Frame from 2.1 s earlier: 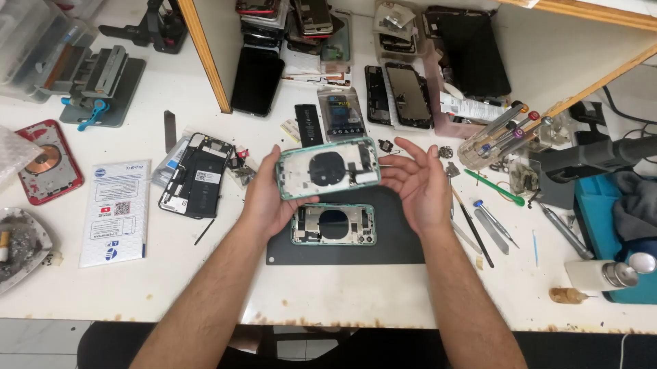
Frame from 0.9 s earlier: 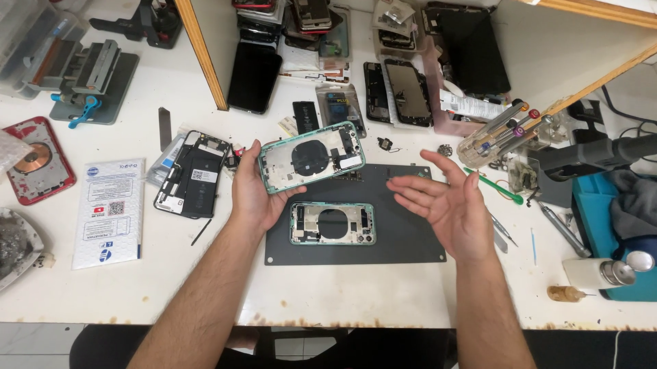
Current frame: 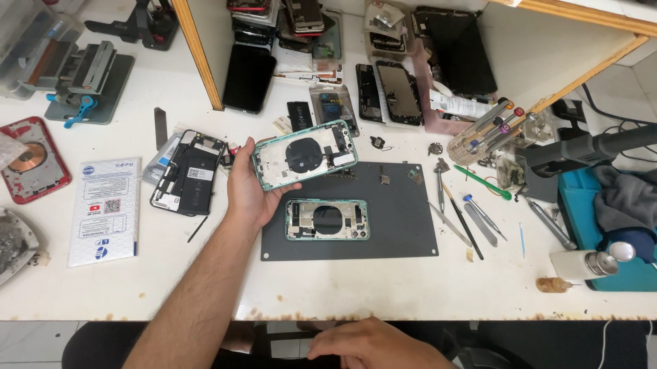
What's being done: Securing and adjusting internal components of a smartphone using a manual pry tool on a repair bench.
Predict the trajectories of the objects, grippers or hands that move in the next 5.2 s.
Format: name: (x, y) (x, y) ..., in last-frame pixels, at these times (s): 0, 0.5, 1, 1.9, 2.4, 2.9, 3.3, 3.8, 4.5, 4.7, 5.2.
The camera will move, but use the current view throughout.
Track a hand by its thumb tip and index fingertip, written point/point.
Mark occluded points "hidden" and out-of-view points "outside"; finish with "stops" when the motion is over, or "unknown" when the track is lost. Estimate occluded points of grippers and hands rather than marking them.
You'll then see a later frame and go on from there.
mint green phone housing with white tab and loose flex cable: (305, 155) (300, 152) (306, 155) (335, 149) (377, 141) (387, 139) (389, 140) (385, 142) (383, 143) (377, 146) (341, 177)
mint green phone housing with fitted components: (327, 219) (327, 219) (327, 219) (327, 219) (327, 219) (330, 221) (328, 224) (187, 178) (99, 211) stops
left hand: (252, 140)/(276, 140) (246, 141)/(271, 139) (251, 140)/(277, 140) (292, 160)/(306, 149) (319, 204)/(324, 167) (329, 251)/(320, 212) (335, 251)/(311, 225) (217, 197)/(160, 190) (132, 205)/(72, 226) (132, 207)/(77, 226) (273, 184)/(270, 165)
right hand: outside/(310, 362) (369, 344)/(359, 275) unknown

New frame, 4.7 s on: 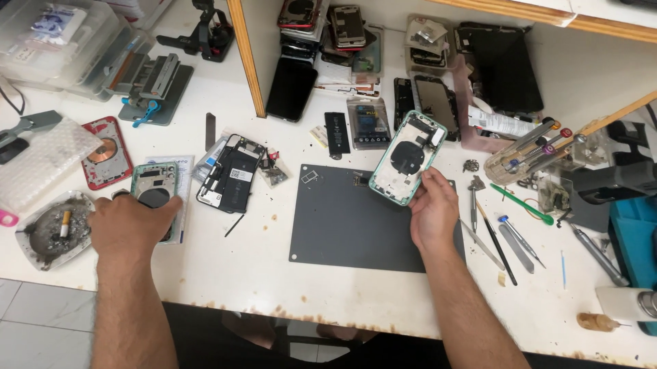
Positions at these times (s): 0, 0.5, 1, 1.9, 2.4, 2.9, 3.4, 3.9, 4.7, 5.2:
mint green phone housing with white tab and loose flex cable: (408, 158) (370, 186) (361, 187) (372, 203) (370, 205) (364, 206) (365, 210) (363, 206) (347, 212) (347, 213)
left hand: (179, 199)/(132, 212) (304, 187)/(303, 170) (336, 179)/(343, 168) (351, 196)/(360, 185) (346, 196)/(357, 188) (343, 193)/(354, 186) (344, 196)/(358, 185) (343, 203)/(355, 179) (348, 199)/(350, 182) (345, 201)/(349, 190)
right hand: (425, 174)/(424, 170) (398, 190)/(393, 183) (385, 196)/(377, 189) (404, 183)/(397, 184) (399, 184)/(393, 185) (395, 185)/(388, 186) (396, 193)/(389, 186) (393, 199)/(387, 185) (369, 204)/(374, 181) (372, 209)/(374, 182)

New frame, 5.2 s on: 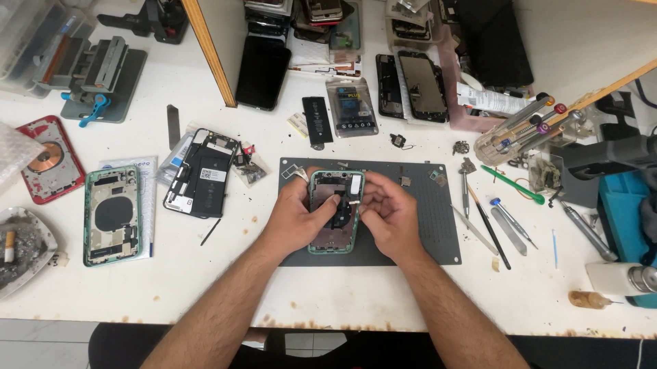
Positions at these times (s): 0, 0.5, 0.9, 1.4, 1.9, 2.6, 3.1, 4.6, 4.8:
flat metal pry tool: (509, 232) (509, 232) (509, 232) (509, 232) (509, 232) (509, 232) (509, 232) (516, 214) (479, 213)
right hand: (361, 205)/(361, 175) (358, 194)/(373, 178) (360, 194)/(370, 177) (362, 195)/(369, 171) (365, 192)/(369, 173) (361, 195)/(357, 174) (381, 190)/(382, 163) (513, 232)/(517, 225) (456, 221)/(465, 212)

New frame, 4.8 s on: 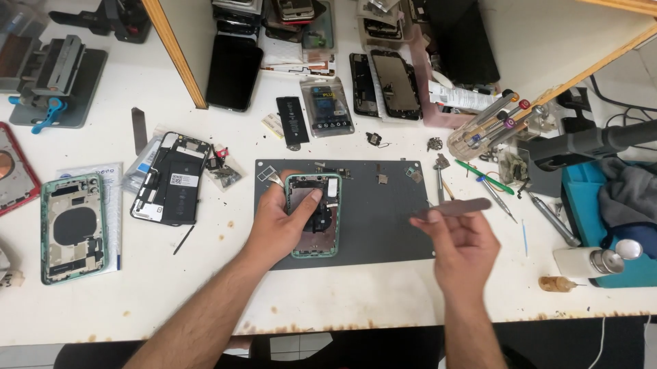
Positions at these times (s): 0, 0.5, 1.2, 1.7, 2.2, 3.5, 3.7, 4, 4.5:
flat metal pry tool: (454, 208) (376, 206) (374, 205) (373, 204) (376, 200) (383, 211) (357, 229) (352, 235) (356, 227)
right hand: (432, 217)/(440, 208) (356, 202)/(364, 198) (355, 202)/(365, 201) (354, 201)/(362, 200) (356, 200)/(362, 199) (388, 208)/(364, 204) (366, 213)/(345, 192) (355, 214)/(340, 193) (347, 209)/(340, 191)

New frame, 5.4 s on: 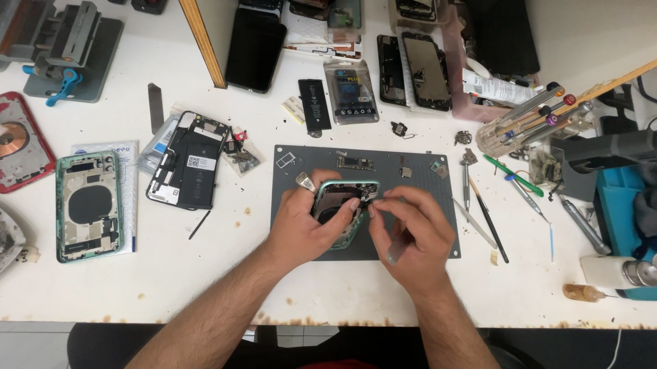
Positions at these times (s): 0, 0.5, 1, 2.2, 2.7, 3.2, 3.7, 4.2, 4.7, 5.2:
mint green phone housing with white tab and loose flex cable: (341, 213) (342, 216) (346, 217) (345, 218) (349, 222) stops
flat metal pry tool: (398, 246) (402, 250) (408, 270) (442, 251) (443, 227) (433, 235) (431, 236) (425, 233) (420, 223) (418, 219)
left hand: (353, 200)/(347, 193) (353, 206)/(345, 198) (357, 218)/(346, 204) (362, 220)/(348, 207) (363, 226)/(350, 210) (365, 228)/(354, 213) stops
right hand: (376, 208)/(377, 204) (374, 215)/(379, 203) (379, 230)/(385, 223) (408, 242)/(419, 226) (434, 227)/(414, 220) (416, 234)/(416, 228) (406, 231)/(403, 225) (403, 229)/(401, 222) (404, 226)/(413, 233) (402, 223)/(408, 230)

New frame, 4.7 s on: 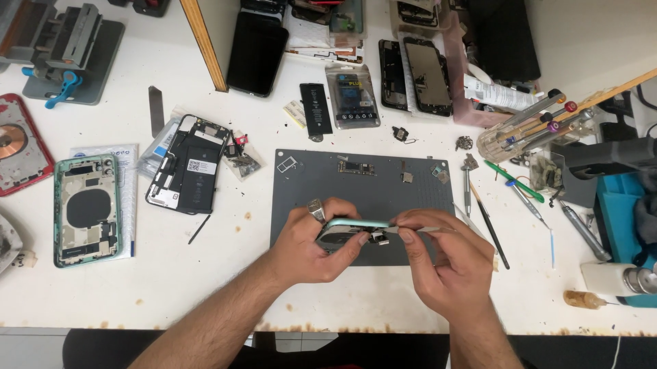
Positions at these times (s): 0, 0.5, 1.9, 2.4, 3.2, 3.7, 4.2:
mint green phone housing with white tab and loose flex cable: (351, 234) (350, 232) (344, 221) (351, 223) (364, 226) (363, 240) (363, 247)
left hand: (364, 235)/(355, 222) (364, 233)/(355, 221) (342, 203)/(346, 175) (329, 196)/(348, 167) (340, 186)/(383, 194) (354, 203)/(381, 208) (363, 202)/(382, 215)
right hand: (406, 233)/(414, 240) (404, 230)/(410, 236) (360, 217)/(370, 196) (381, 201)/(382, 192) (389, 198)/(384, 190) (383, 205)/(382, 197) (374, 213)/(377, 206)

